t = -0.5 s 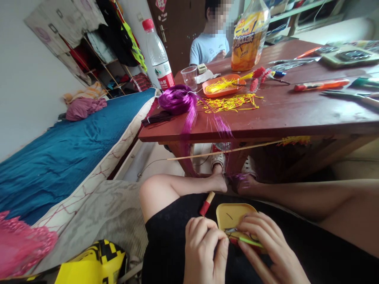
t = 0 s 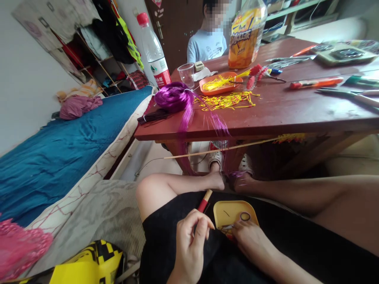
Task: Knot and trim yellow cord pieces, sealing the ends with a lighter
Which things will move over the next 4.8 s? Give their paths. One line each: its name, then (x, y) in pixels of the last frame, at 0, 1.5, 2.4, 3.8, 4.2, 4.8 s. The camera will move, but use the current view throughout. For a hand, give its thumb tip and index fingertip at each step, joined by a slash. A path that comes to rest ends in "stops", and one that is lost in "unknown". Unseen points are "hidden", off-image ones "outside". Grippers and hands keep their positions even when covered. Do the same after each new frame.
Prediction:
thin yellow cord piece: (216, 229) (224, 225) (219, 220) (231, 226) (235, 234) (236, 237)
lime green lighter: hidden (235, 225) (231, 235) (247, 237) stops
left hand: (205, 217)/(213, 234) (209, 216)/(217, 244) (206, 212)/(211, 238) (227, 221)/(230, 225) (238, 232)/(237, 245) (242, 240)/(244, 252)
right hand: (241, 233)/(233, 238) (231, 216)/(231, 230) (246, 233)/(235, 233) (257, 227)/(240, 224) (259, 229)/(240, 228) (241, 238)/(235, 231)

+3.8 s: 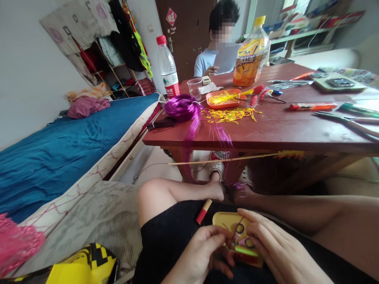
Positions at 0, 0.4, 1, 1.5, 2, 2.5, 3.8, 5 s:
thin yellow cord piece: (233, 236) (237, 244) (238, 247) (237, 241) (238, 230) (249, 244) (233, 212) (238, 213)
left hand: (228, 231)/(231, 236) (239, 243)/(238, 257) (244, 251)/(245, 264) (241, 243)/(239, 256) (232, 248)/(237, 248) (241, 266)/(248, 270) (239, 234)/(246, 245) (236, 227)/(244, 238)
right hand: (259, 239)/(242, 234) (261, 241)/(241, 239) (243, 248)/(236, 242) (253, 241)/(231, 227) (259, 273)/(230, 252) outside/(245, 276) (226, 207)/(232, 218) (236, 215)/(240, 224)

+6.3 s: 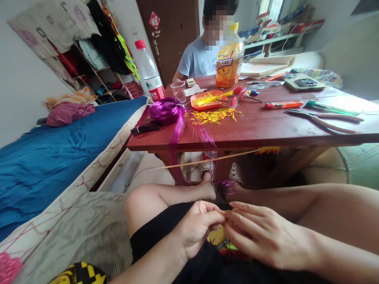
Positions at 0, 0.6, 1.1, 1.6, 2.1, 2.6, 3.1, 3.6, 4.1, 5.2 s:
thin yellow cord piece: (226, 215) (224, 203) (225, 214) (232, 217) (223, 213) (226, 218) (227, 219) (224, 214) (231, 231) (222, 212)
left hand: (226, 219)/(223, 222) (224, 221)/(232, 229) (225, 220)/(230, 229) (230, 225)/(224, 228) (229, 233)/(238, 237) (237, 226)/(234, 235) (225, 225)/(230, 235) (223, 229)/(232, 236) (232, 233)/(225, 233) (220, 220)/(228, 222)
right hand: (241, 234)/(227, 232) (221, 202)/(226, 213) (224, 207)/(227, 221) (245, 242)/(225, 238) (217, 205)/(228, 222) (238, 229)/(224, 233) (231, 222)/(225, 229) (215, 210)/(226, 224) (250, 252)/(228, 246) (230, 210)/(222, 220)

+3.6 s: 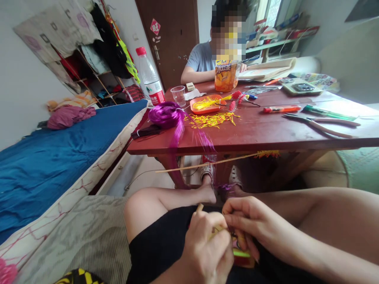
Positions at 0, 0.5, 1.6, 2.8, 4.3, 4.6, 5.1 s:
thin yellow cord piece: (225, 219) (232, 237) (223, 217) (227, 234) (225, 231) (226, 233) (225, 235)
left hand: (224, 235)/(233, 242) (233, 239)/(226, 239) (221, 226)/(229, 227) (223, 232)/(227, 238) (221, 232)/(222, 238) (221, 236)/(223, 241) (218, 238)/(226, 239)
right hand: (216, 215)/(227, 229) (251, 260)/(229, 253) (231, 215)/(223, 226) (226, 231)/(233, 244) (225, 233)/(229, 244) (228, 234)/(228, 247) (224, 236)/(229, 245)

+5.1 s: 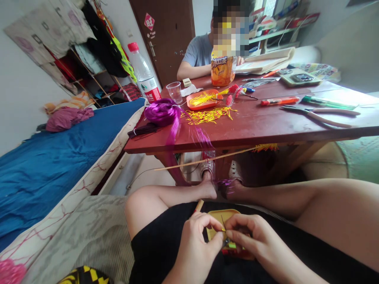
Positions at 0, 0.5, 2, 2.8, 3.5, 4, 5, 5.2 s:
thin yellow cord piece: (224, 230) (224, 227) (223, 221) (225, 235) (224, 230) stops
left hand: (217, 232)/(225, 234) (219, 228)/(224, 233) (217, 214)/(219, 217) (226, 235)/(226, 236) (221, 230)/(223, 229) (220, 237)/(222, 241) (227, 232)/(222, 232) (228, 238)/(224, 236)
right hand: (222, 231)/(228, 239) (227, 227)/(227, 237) (233, 224)/(224, 232) (224, 234)/(231, 244) (225, 234)/(227, 243) (224, 236)/(231, 248) (227, 228)/(225, 234) (226, 231)/(225, 238)

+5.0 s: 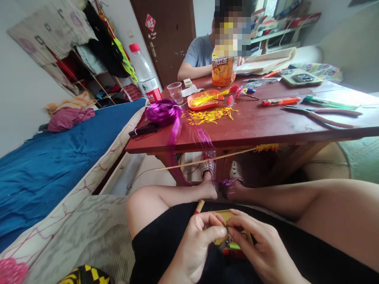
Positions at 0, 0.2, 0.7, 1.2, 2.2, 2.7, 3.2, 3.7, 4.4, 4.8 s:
left hand: (228, 232)/(223, 232) (229, 238)/(225, 236) (227, 247)/(225, 240) (231, 237)/(224, 229) (229, 232)/(227, 236) (221, 225)/(226, 240) (235, 241)/(238, 246) (237, 248)/(233, 268) (236, 247)/(232, 265) (225, 229)/(224, 248)
right hand: (228, 228)/(226, 233) (227, 231)/(226, 238) (229, 236)/(224, 244) (235, 233)/(224, 241) (230, 234)/(231, 246) (227, 229)/(227, 242) (227, 232)/(228, 242) (230, 236)/(228, 240) (227, 234)/(229, 249) (222, 236)/(231, 257)

